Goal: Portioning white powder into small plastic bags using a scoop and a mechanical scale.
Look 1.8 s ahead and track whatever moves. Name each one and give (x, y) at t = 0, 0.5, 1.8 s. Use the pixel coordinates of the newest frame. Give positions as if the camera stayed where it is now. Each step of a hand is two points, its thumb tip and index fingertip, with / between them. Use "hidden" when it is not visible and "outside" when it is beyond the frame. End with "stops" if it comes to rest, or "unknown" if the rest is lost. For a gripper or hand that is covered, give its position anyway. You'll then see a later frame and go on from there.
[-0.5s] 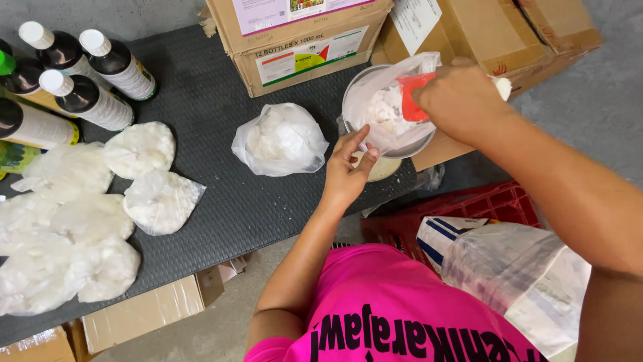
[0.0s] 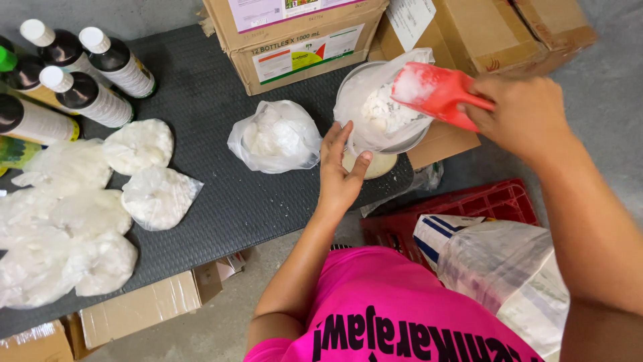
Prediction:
red plastic scoop: (438, 94) (593, 213) (540, 334)
left hand: (367, 154)/(350, 123) (507, 230)/(504, 190) (567, 334)/(564, 308)
right hand: (462, 113)/(469, 92) (620, 247)/(627, 251) (542, 351)/(549, 349)

